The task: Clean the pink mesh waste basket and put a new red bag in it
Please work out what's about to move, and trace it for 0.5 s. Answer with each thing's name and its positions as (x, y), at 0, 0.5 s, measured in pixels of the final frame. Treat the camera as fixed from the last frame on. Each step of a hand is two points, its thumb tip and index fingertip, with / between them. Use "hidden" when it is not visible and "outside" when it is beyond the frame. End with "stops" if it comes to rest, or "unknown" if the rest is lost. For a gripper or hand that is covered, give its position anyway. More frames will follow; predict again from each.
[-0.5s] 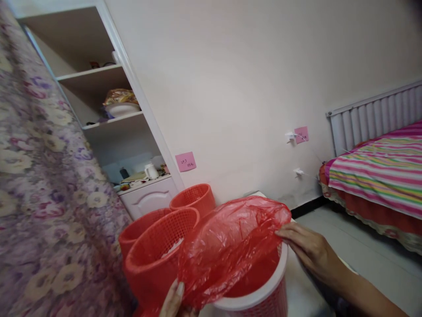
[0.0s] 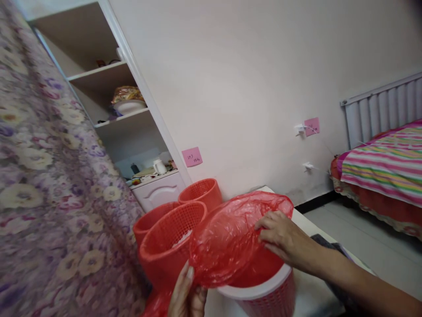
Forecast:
left hand: (198, 269)/(192, 257) (244, 285)/(237, 268)
right hand: (263, 245)/(260, 247) (270, 242)/(269, 247)

